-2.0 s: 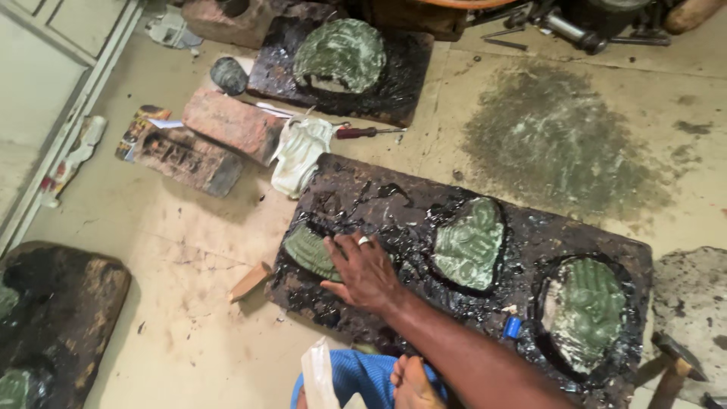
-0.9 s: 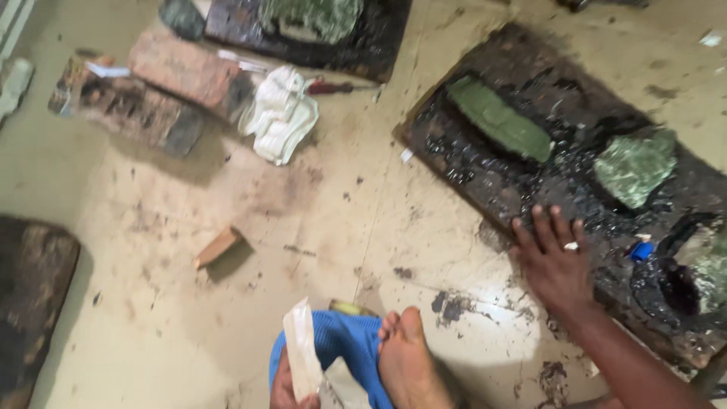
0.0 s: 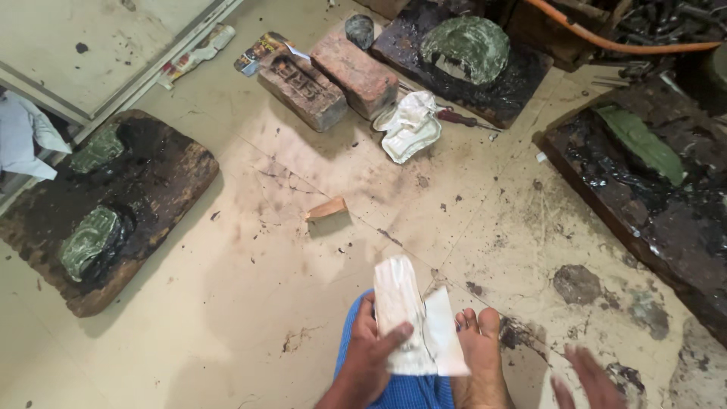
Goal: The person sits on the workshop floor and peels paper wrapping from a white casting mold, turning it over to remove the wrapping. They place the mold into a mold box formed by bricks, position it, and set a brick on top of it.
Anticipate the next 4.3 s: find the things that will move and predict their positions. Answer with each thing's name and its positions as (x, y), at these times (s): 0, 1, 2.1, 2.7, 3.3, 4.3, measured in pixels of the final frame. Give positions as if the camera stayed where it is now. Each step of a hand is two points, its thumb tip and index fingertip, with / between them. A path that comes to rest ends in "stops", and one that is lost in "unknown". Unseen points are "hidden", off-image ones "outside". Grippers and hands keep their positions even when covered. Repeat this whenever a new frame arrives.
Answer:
white embossed mold shell: (399, 312) (390, 150) stops
small flat white sheet piece: (444, 333) (399, 181) hidden hidden hidden hidden
left hand: (408, 322)/(392, 290) (401, 236)/(404, 224) (454, 266)/(468, 240) outside outside outside
right hand: (522, 319)/(490, 310) (537, 406)/(539, 378) outside outside outside (704, 404)/(717, 394)

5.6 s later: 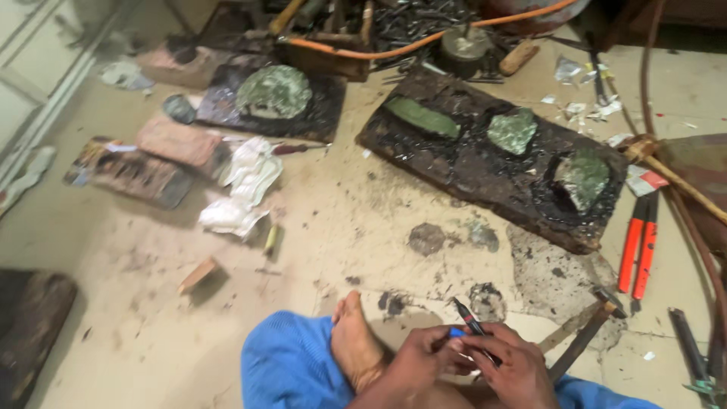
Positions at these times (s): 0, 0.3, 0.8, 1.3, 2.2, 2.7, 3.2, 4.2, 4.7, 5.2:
black marker pen: (474, 326) (500, 344) (504, 373) (486, 373) (473, 367) (558, 283) (558, 283) hidden hidden hidden
blue marker cap: (457, 334) (455, 331) (459, 340) (462, 356) (444, 353) (565, 262) (565, 262) hidden hidden hidden
left hand: (458, 344)/(463, 331) (458, 340)/(464, 327) (451, 332)/(458, 330) (457, 347)/(469, 339) (452, 359)/(462, 353) (453, 341)/(453, 306) (456, 342)/(461, 315) unknown
right hand: (469, 348)/(466, 332) (499, 359)/(496, 326) (502, 383)/(500, 354) (490, 387)/(482, 358) (476, 372)/(470, 365) (568, 309)/(580, 288) (554, 311)/(558, 295) (366, 245)/(362, 257) (365, 246)/(360, 256) (378, 262)/(365, 263)

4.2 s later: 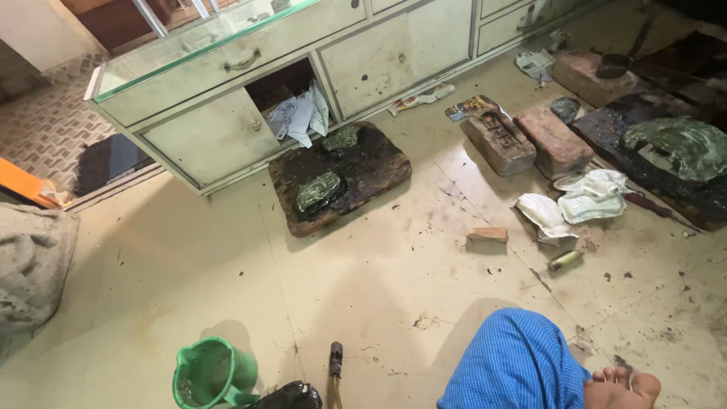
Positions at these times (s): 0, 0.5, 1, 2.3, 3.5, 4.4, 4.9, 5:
right hand: (644, 364)/(623, 369) (647, 365)/(627, 367) (678, 403)/(644, 383) outside (629, 322)/(671, 248) (520, 268)/(519, 221) (484, 341)/(467, 300) (474, 342)/(460, 307)

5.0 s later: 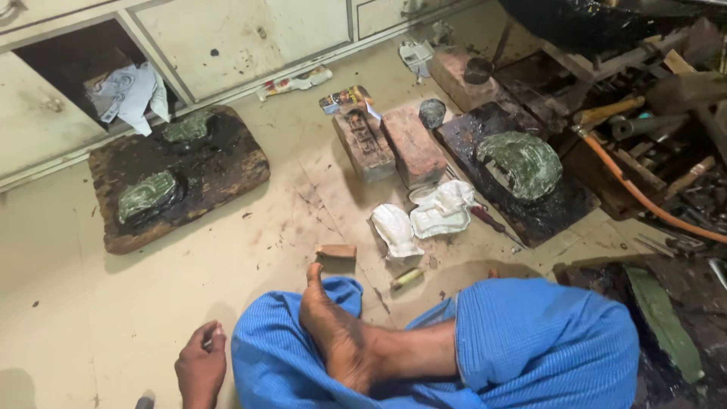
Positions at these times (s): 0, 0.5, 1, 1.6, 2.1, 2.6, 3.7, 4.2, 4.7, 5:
white embossed mold shell: (394, 231) (394, 231) (389, 241) (374, 269) (374, 269) (374, 269) (359, 275) (325, 241) (337, 230) (335, 208)
small flat white sheet piece: hidden hidden hidden hidden hidden hidden hidden (360, 277) (358, 289) (370, 295)
brown brick with stamped letters: (362, 144) (362, 144) (362, 144) (362, 144) (364, 148) (363, 178) stops
left hand: (220, 327)/(217, 323) (279, 311)/(264, 310) (284, 329)/(271, 329) (291, 329)/(279, 329) (290, 327)/(280, 324) (289, 320)/(275, 322) (365, 295)/(324, 268) (334, 267)/(324, 257) (330, 251)/(324, 236) (323, 224)/(321, 212)
right hand: (317, 363)/(307, 325) (456, 300)/(453, 285) (405, 270)/(410, 237) (393, 197)/(404, 160) (363, 198)/(364, 164) (410, 241)/(418, 224) (448, 241)/(468, 229) (456, 243)/(436, 214) (373, 292)/(365, 268) (383, 292)/(378, 284)

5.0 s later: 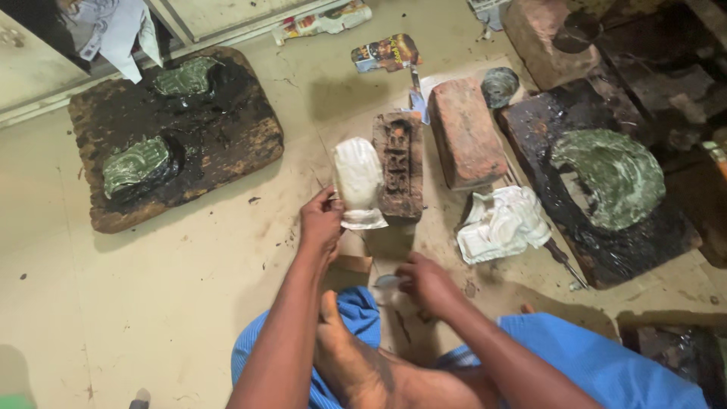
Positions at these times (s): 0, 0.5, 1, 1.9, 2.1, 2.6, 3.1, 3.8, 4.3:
white embossed mold shell: (359, 182) (386, 190) stops
small flat white sheet piece: (389, 285) (437, 215) (432, 204) (424, 207) (421, 206) (422, 202) (419, 202) stops
left hand: (343, 199)/(342, 183) (378, 211)/(378, 198) (393, 211)/(355, 188) (386, 223)/(358, 187) (387, 223)/(360, 186) stops
right hand: (404, 285)/(399, 275) (444, 200)/(443, 183) (459, 210)/(469, 193) (446, 225)/(446, 218) (444, 222)/(444, 215) (445, 217)/(445, 207) (442, 216)/(441, 208) stops

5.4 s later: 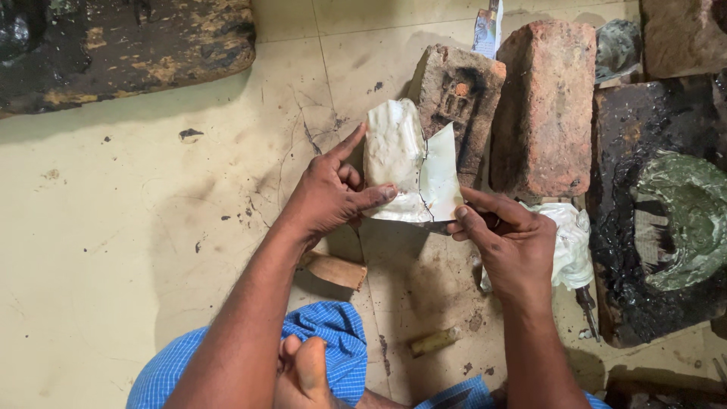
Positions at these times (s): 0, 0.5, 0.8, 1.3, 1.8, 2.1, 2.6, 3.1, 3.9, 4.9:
left hand: (393, 195)/(363, 127) (392, 195)/(363, 129) (394, 195)/(364, 130) (395, 194)/(364, 130) (398, 195)/(366, 132) (398, 195)/(366, 128) (398, 195)/(364, 129) (395, 195)/(365, 127) (396, 197)/(374, 132) (393, 205)/(376, 147)

